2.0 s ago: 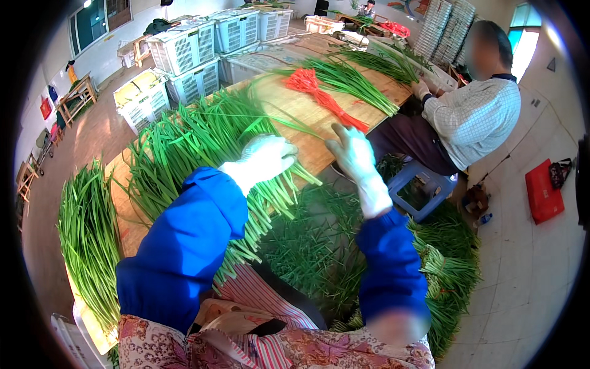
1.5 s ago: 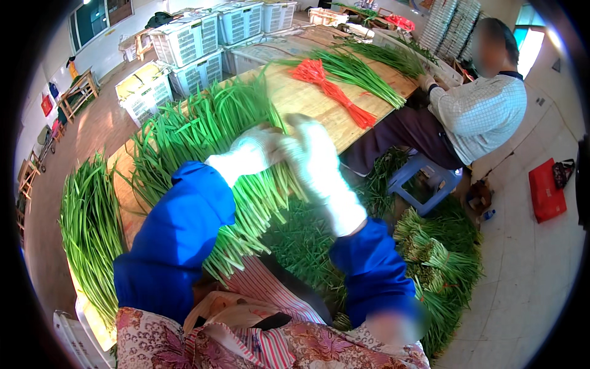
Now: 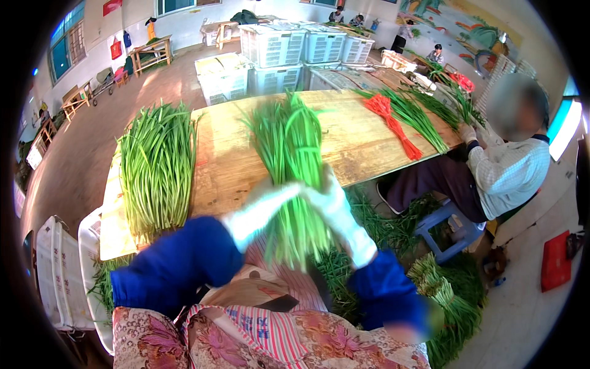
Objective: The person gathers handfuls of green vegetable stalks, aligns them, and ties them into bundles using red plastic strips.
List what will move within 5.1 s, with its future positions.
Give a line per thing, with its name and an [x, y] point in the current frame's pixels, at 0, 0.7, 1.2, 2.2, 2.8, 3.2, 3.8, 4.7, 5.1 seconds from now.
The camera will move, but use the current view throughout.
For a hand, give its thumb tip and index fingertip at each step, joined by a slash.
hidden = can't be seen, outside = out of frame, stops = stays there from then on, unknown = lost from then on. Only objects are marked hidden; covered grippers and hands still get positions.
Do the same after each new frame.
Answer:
loose bunch of green stalks: [295, 175] [306, 194] [323, 50] [292, 148] [291, 144] [289, 142] [294, 146] [294, 148] [285, 139]
left hand: [295, 188]/[302, 183] [310, 219]/[305, 182] [311, 105]/[305, 72] [288, 134]/[276, 123] [294, 169]/[294, 145] [310, 173]/[310, 151] [312, 173]/[311, 152] [260, 164]/[252, 144] [296, 149]/[306, 153]
right hand: [300, 188]/[325, 165] [309, 203]/[330, 166] [314, 98]/[329, 68] [304, 133]/[319, 125] [244, 176]/[259, 145] [315, 206]/[319, 200] [326, 239]/[333, 233] [383, 163]/[391, 151] [308, 145]/[331, 133]

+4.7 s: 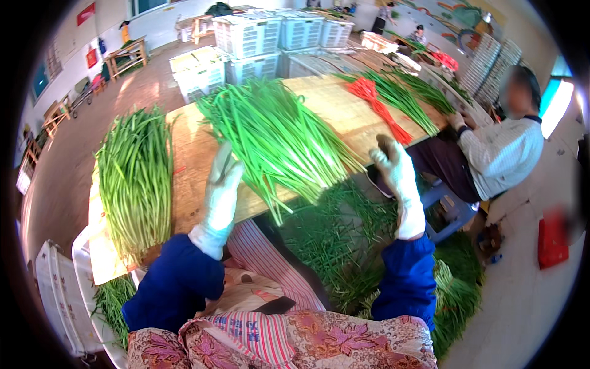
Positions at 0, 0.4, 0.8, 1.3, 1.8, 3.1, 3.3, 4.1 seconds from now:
loose bunch of green stalks: [275, 143] [265, 133] [281, 191] [304, 86] [260, 68] [123, 179] hidden hidden
large bundle of green stalks: [136, 183] [136, 183] [136, 183] [136, 183] [136, 183] [115, 191] [119, 187] [108, 182]
left hand: [240, 165]/[230, 143] [277, 144]/[289, 147] [321, 234]/[324, 212] [306, 157]/[306, 116] [257, 133]/[261, 105] [148, 202]/[149, 178] [148, 206]/[152, 194] [149, 205]/[151, 194]
right hand: [373, 151]/[380, 137] [291, 137]/[314, 121] [322, 227]/[318, 202] [306, 146]/[315, 100] [257, 119]/[259, 93] [144, 141]/[140, 139] [155, 122]/[151, 121] [111, 159]/[108, 160]

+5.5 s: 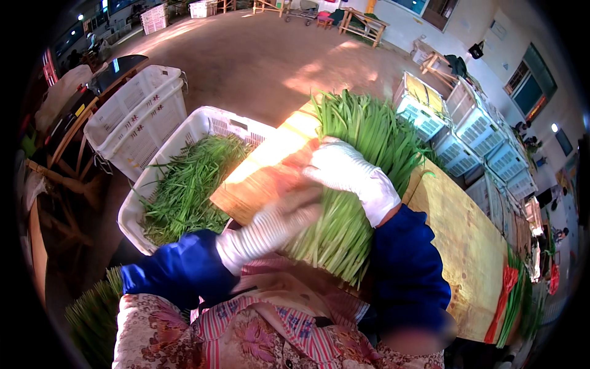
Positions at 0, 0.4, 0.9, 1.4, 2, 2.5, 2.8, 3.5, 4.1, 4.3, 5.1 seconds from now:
large bundle of green stalks: [350, 189] [347, 187] [347, 187] [347, 187] [347, 187] [347, 187] [347, 187] [347, 187] [357, 188] [356, 193] [374, 189]
red plastic strip: hidden [291, 168] [308, 161] [311, 159] [317, 157] [321, 157] [324, 164] [327, 174] [362, 201] hidden hidden
left hand: [316, 211]/[317, 193] [283, 170]/[285, 160] [310, 166]/[312, 161] [317, 165]/[318, 162] [316, 162]/[317, 162] [325, 162]/[327, 160] [324, 172]/[330, 164] [317, 204]/[322, 195] [364, 208]/[374, 204] [359, 218]/[373, 216] [352, 211]/[364, 210]
right hand: [307, 173]/[315, 169] [312, 173]/[318, 170] [317, 163]/[317, 156] [319, 159]/[317, 153] [323, 158]/[322, 153] [327, 162]/[325, 158] [328, 168]/[327, 163] [328, 156]/[321, 151] [352, 123]/[341, 116] [350, 122]/[338, 116] [299, 239]/[296, 229]

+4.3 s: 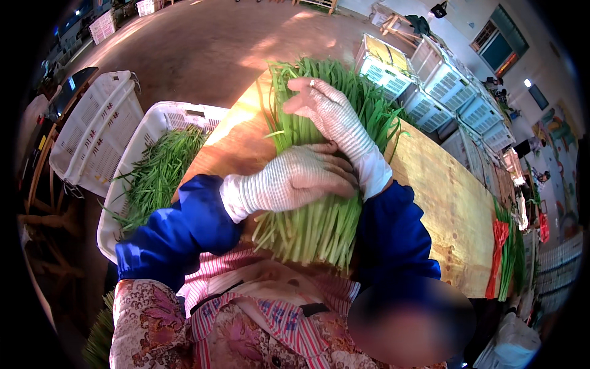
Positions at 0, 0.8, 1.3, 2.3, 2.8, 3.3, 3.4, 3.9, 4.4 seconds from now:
large bundle of green stalks: [323, 166] [343, 160] [348, 175] [352, 172] [350, 172] [335, 167] [332, 166] [332, 167] [337, 171]
left hand: [331, 194]/[347, 189] [322, 187]/[336, 183] [319, 189]/[327, 184] [315, 186]/[321, 180] [314, 187]/[321, 178] [272, 158]/[285, 142] [264, 159]/[279, 145] [266, 158]/[283, 144] [273, 156]/[279, 141]
right hand: [307, 89]/[293, 85] [270, 226]/[266, 216] [391, 198]/[389, 188] [372, 187]/[365, 177] [370, 184]/[371, 180] [377, 211]/[383, 205] [386, 215]/[391, 209] [367, 207]/[365, 189] [375, 196]/[374, 188]

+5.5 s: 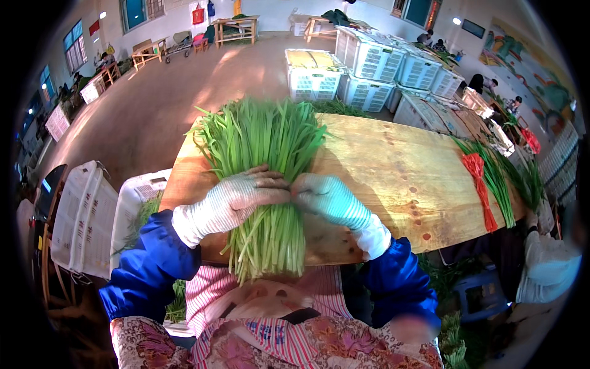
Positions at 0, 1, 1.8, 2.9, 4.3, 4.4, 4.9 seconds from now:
large bundle of green stalks: [263, 180] [273, 187] [273, 190] [279, 190] [275, 192] [276, 191] [272, 192]
small handful of green stalks: hidden [333, 202] [329, 197] [457, 159] [438, 181] stops
left hand: [260, 205]/[288, 198] [268, 195]/[300, 190] [267, 206]/[298, 208] [269, 208]/[294, 215] [266, 207]/[294, 208] [267, 207]/[293, 208] [262, 203]/[300, 199]
right hand: [299, 197]/[294, 193] [319, 216]/[325, 194] [315, 214]/[322, 187] [449, 195]/[464, 170] [326, 202]/[318, 187] [321, 204]/[314, 190] [321, 205]/[316, 198]

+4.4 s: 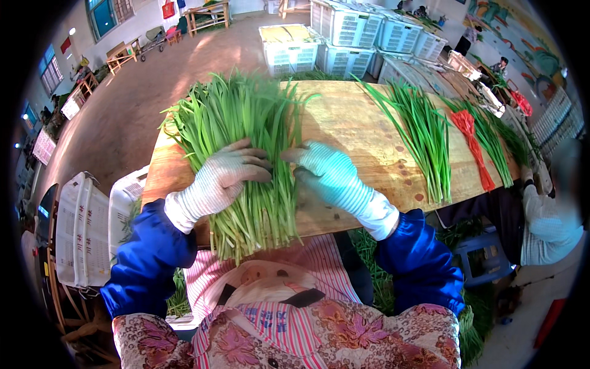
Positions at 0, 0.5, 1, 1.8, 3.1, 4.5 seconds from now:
large bundle of green stalks: [246, 164] [242, 166] [242, 167] [243, 168] [237, 165] [244, 177]
red plastic strip: hidden hidden hidden hidden [233, 170] [246, 191]
left hand: [240, 182]/[265, 179] [235, 179]/[272, 169] [237, 180]/[277, 175] [235, 181]/[270, 181] [234, 174]/[249, 154] [230, 195]/[234, 191]
right hand: [297, 172]/[287, 158] [296, 172]/[290, 166] [304, 182]/[296, 174] [339, 184]/[336, 178] [280, 157]/[277, 151] [260, 189]/[250, 161]

